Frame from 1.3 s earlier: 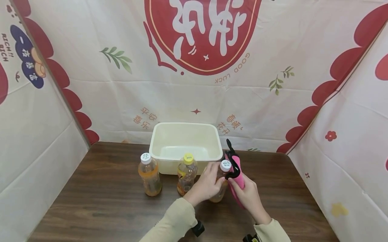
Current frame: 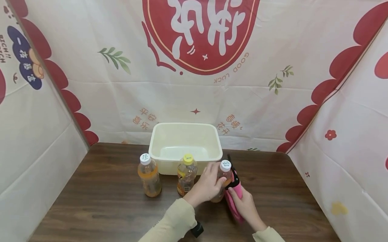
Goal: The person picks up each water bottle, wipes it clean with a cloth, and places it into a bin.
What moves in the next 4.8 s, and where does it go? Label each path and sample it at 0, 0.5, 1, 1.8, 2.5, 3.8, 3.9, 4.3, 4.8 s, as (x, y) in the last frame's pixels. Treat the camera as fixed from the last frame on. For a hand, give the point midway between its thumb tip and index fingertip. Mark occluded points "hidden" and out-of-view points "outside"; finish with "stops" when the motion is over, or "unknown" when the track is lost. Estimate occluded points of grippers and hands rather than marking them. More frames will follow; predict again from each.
pink cloth with black trim: (235, 191) (235, 173) (236, 186) (232, 198) (236, 176) (250, 197) (251, 196) (253, 194) (254, 189)
right hand: (236, 189) (237, 176) (236, 188) (233, 197) (238, 178) (242, 194) (241, 195) (242, 192) (243, 189)

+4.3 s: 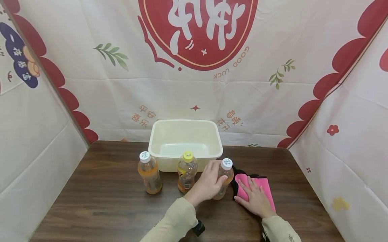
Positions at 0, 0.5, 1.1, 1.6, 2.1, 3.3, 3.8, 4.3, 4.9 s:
clear bottle with white cap and orange drink: (222, 181) (223, 181) (223, 181) (223, 181) (223, 180) (222, 181) (223, 176) (220, 146) (217, 113)
left hand: (231, 168) (231, 169) (231, 169) (231, 169) (231, 168) (232, 169) (233, 162) (229, 129) (224, 95)
right hand: (242, 189) (244, 185) (244, 185) (247, 181) (242, 164) (224, 156) (226, 154) (229, 152) (225, 156)

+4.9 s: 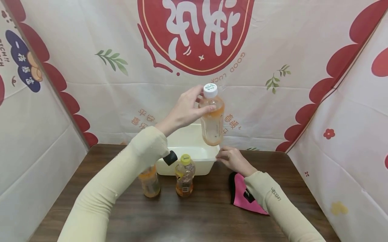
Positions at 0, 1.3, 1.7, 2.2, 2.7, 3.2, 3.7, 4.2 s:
clear bottle with white cap and orange drink: (212, 116) (205, 138) (205, 140) stops
left hand: (219, 99) (214, 124) (214, 129) (215, 133) (215, 133) (211, 129) (205, 125) (197, 121)

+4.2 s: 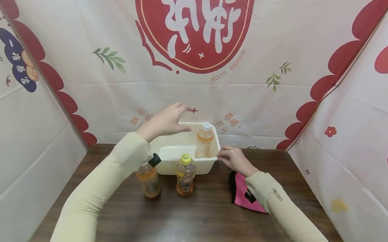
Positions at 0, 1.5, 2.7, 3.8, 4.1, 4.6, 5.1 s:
left hand: (198, 120) (191, 165) stops
right hand: (222, 158) (223, 158) (223, 158) (245, 197) (245, 195) (242, 194) (242, 194)

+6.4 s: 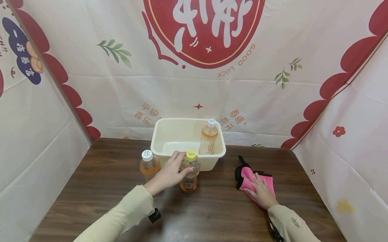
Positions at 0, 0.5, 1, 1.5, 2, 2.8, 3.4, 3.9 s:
pink cloth with black trim: (254, 184) (252, 180) (241, 172) (227, 170) (209, 162) (205, 169) (204, 188) (205, 189)
right hand: (249, 183) (251, 182) (245, 179) (231, 176) (214, 169) (207, 173) (204, 188) (205, 188)

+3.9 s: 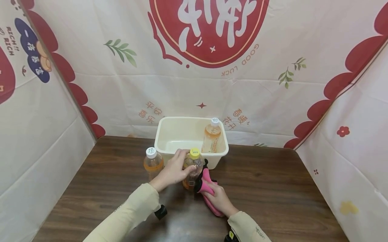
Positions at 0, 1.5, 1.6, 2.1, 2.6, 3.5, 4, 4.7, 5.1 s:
pink cloth with black trim: (207, 187) (209, 169) (209, 172) (207, 186) (208, 185) (210, 169) (207, 187) (208, 188) (210, 186)
right hand: (207, 186) (211, 172) (211, 175) (207, 187) (209, 185) (211, 173) (208, 188) stops

